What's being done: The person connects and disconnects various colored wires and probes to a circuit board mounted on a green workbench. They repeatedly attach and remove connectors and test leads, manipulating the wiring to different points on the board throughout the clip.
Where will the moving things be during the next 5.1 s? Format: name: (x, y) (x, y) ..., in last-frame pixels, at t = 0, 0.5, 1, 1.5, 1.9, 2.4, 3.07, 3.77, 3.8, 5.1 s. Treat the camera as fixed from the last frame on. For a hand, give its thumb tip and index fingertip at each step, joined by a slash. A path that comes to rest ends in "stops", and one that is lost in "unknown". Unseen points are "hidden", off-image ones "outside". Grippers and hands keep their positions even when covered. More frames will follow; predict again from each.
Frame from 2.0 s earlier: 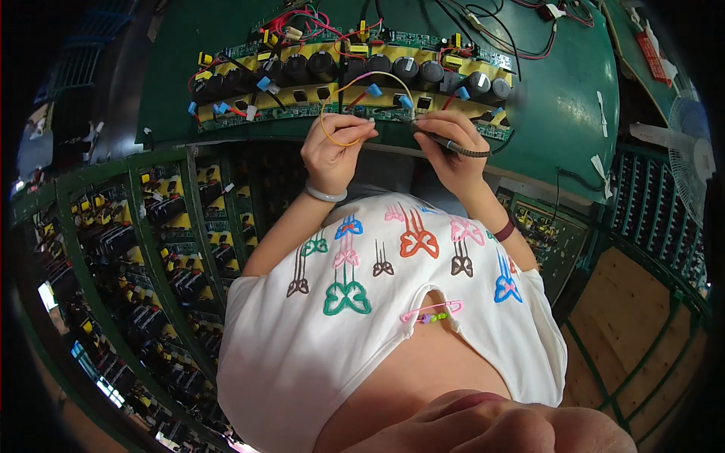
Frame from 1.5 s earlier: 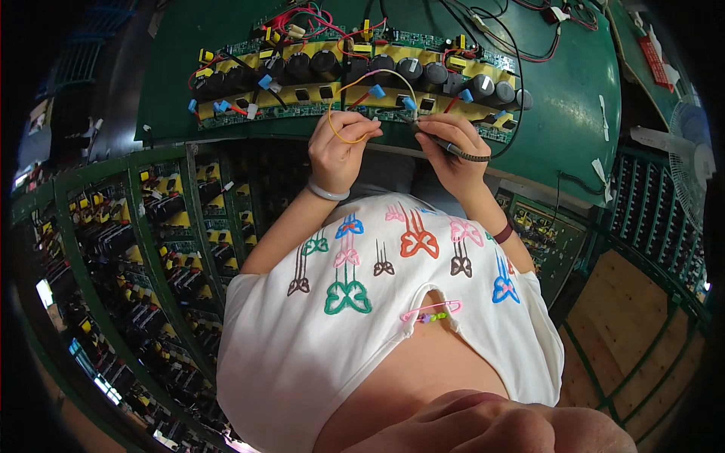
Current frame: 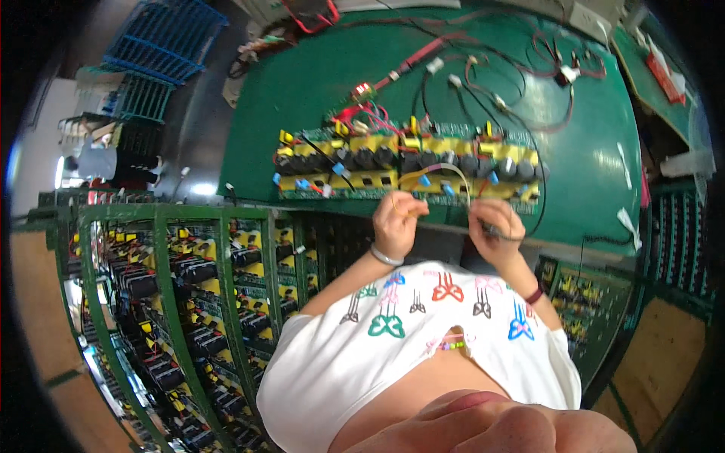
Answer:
yellow and white jumper wire: (431, 169) (435, 167) (431, 166) (435, 156) (432, 123) (436, 124) (426, 129) (412, 129) (413, 129) (404, 138)
black test probe: (492, 230) (492, 227) (493, 226) (513, 191) (493, 96) (482, 98) (482, 102) (477, 102) (478, 103) (470, 110)
right hand: (474, 215)/(476, 209) (474, 216)/(476, 208) (476, 214)/(478, 206) (495, 189)/(497, 179) (472, 105)/(477, 105) (467, 110)/(478, 113) (473, 114)/(484, 115) (467, 113)/(465, 116) (467, 113)/(465, 116) (457, 120)/(460, 118)

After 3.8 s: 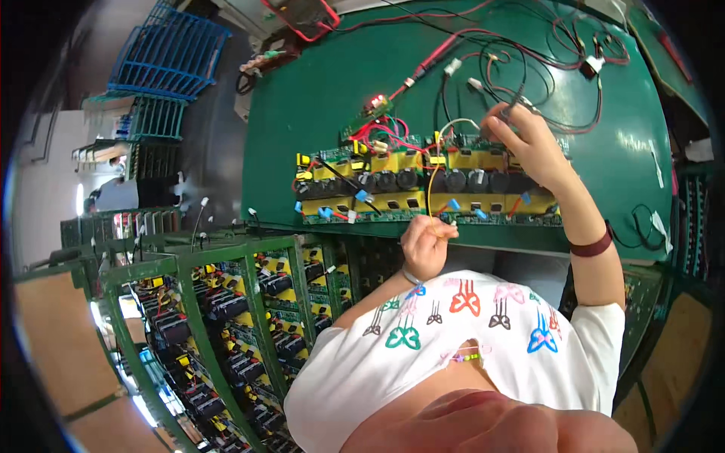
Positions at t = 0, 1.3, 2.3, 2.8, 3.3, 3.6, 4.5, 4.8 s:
yellow and white jumper wire: (438, 160) (428, 176) (565, 247) (623, 289) stops
black test probe: (506, 113) (497, 120) hidden hidden (609, 102) stops
red and black cable with white connector: (454, 66) (454, 66) (454, 66) (454, 66) (448, 56) (470, 36) (468, 40) (487, 60)
left hand: (449, 225)/(450, 228) (450, 221)/(449, 222) (599, 237)/(607, 227) (427, 158)/(435, 141) (420, 138)/(429, 127) (422, 137)/(436, 128) (430, 125)/(433, 126) (360, 131)/(372, 126)
right hand: (494, 121)/(491, 123) (484, 129)/(486, 125) (575, 62)/(583, 50) (554, 60)/(560, 36) (430, 63)/(443, 57) (478, 12)/(454, 27) (468, 20)/(461, 33) (494, 162)/(483, 128)

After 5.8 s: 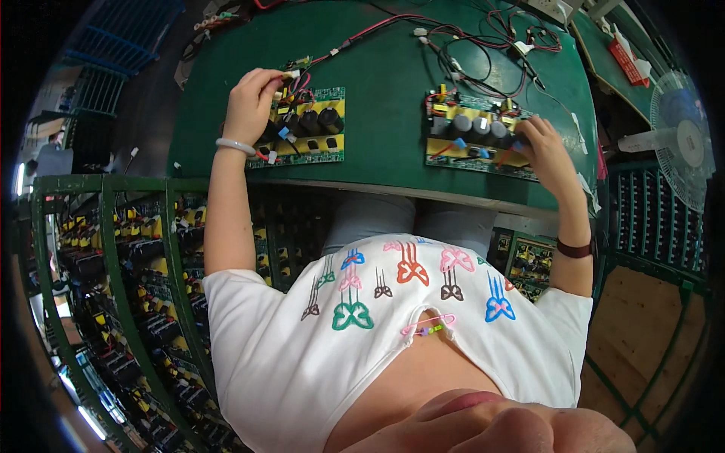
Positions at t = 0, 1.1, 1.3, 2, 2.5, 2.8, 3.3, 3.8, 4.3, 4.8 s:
green and yellow circuit board with capacitors: (291, 127) (338, 132) (348, 135) stops
left hand: (277, 80)/(278, 76) (306, 90)/(306, 86) (322, 97)/(321, 93) (321, 91)/(319, 98) (310, 103)/(306, 100) (335, 107)/(331, 102) (341, 105)/(335, 102) (345, 103)/(337, 100) (347, 101)/(339, 99) (346, 106)/(343, 99)
right hand: (523, 147)/(520, 130) (392, 136)/(397, 121) (403, 135)/(406, 119) (357, 111)/(366, 108) (379, 110)/(374, 83) stops

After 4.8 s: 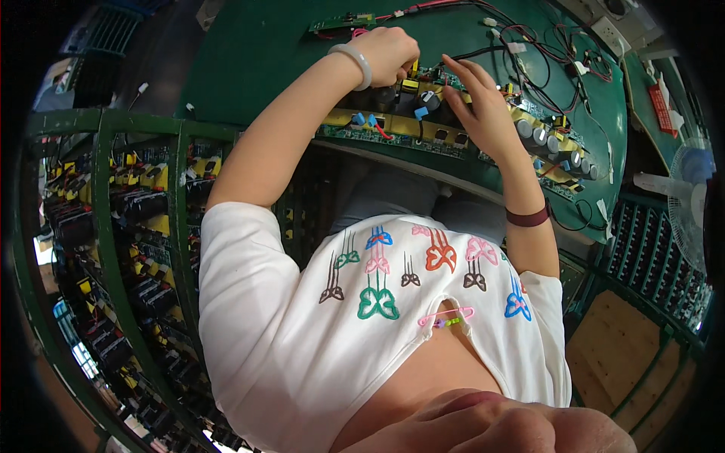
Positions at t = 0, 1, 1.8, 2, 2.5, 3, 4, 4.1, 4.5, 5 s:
red and black cable with white connector: (489, 22) (489, 22) (512, 22) (533, 23) (520, 29) (513, 27) (487, 38) (484, 41) (481, 38) (501, 38)
left hand: (400, 75)/(397, 67) (461, 35)/(465, 40) (468, 38)/(467, 22) (476, 41)/(471, 22) (481, 47)/(481, 17) (476, 51)/(477, 25) (467, 45)/(485, 45) (466, 47)/(485, 44) (470, 47)/(483, 33) (479, 42)/(472, 52)
right hand: (445, 91)/(446, 59) (503, 68)/(507, 43) (537, 5)/outside (540, 3)/outside (533, 17)/(515, 15) (502, 47)/(487, 23) (506, 46)/(490, 28) (504, 49)/(488, 31) (499, 45)/(491, 33) (514, 40)/(510, 31)

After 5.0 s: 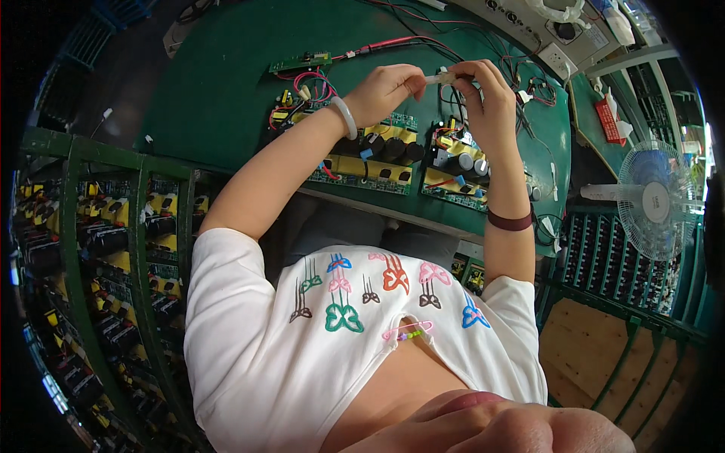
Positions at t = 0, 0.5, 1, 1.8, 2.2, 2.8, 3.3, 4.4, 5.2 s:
yellow and white jumper wire: hidden hidden hidden hidden hidden (535, 180) (365, 167) (356, 143) (359, 148)
black test probe: (526, 122) (526, 122) (526, 122) (526, 118) (592, 131) (598, 155) (447, 201) (409, 214) (408, 217)
red and black cable with white connector: (446, 77) (439, 79) (405, 45) (408, 41) (413, 46) stops
left hand: (425, 81)/(418, 90) (420, 79)/(413, 88) (396, 77)/(399, 48) (395, 66)/(407, 56) (464, 125)/(488, 107) (465, 271)/(477, 270) (339, 200)/(341, 196) (350, 189)/(355, 190) (345, 192)/(356, 191)
right hand: (459, 78)/(456, 69) (451, 81)/(448, 68) (527, 91)/(530, 87) (521, 125)/(524, 113) (583, 133)/(588, 130) (587, 132)/(577, 128) (416, 198)/(424, 189) (385, 202)/(396, 195) (387, 200)/(395, 195)

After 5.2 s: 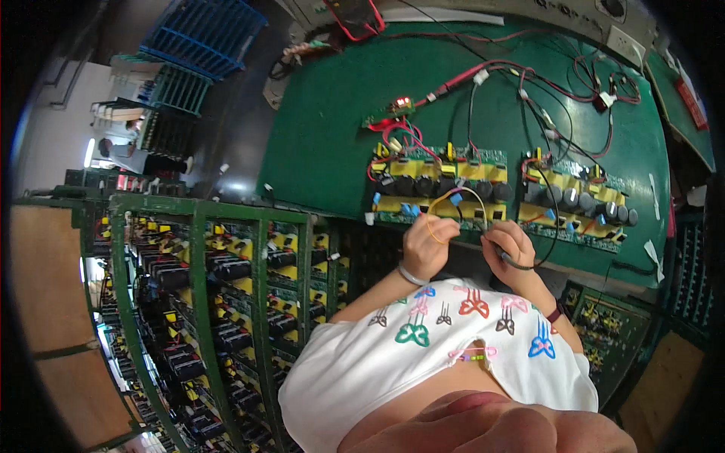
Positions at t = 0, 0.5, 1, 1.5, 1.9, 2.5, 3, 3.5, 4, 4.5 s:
yellow and white jumper wire: (455, 189) (462, 191) (462, 193) (462, 193) (462, 192) (467, 170) (471, 174) (474, 175) (452, 169) (455, 171)
black test probe: (503, 255) (516, 258) (514, 256) (514, 256) (512, 255) (538, 145) (528, 144) (528, 149) (509, 143) (511, 140)
right hand: (485, 238)/(489, 234) (497, 239)/(503, 237) (499, 239)/(506, 236) (500, 239)/(507, 236) (499, 239)/(504, 236) (520, 150)/(531, 145) (514, 153)/(525, 148) (516, 155)/(526, 149) (495, 150)/(505, 143) (494, 147)/(503, 143)

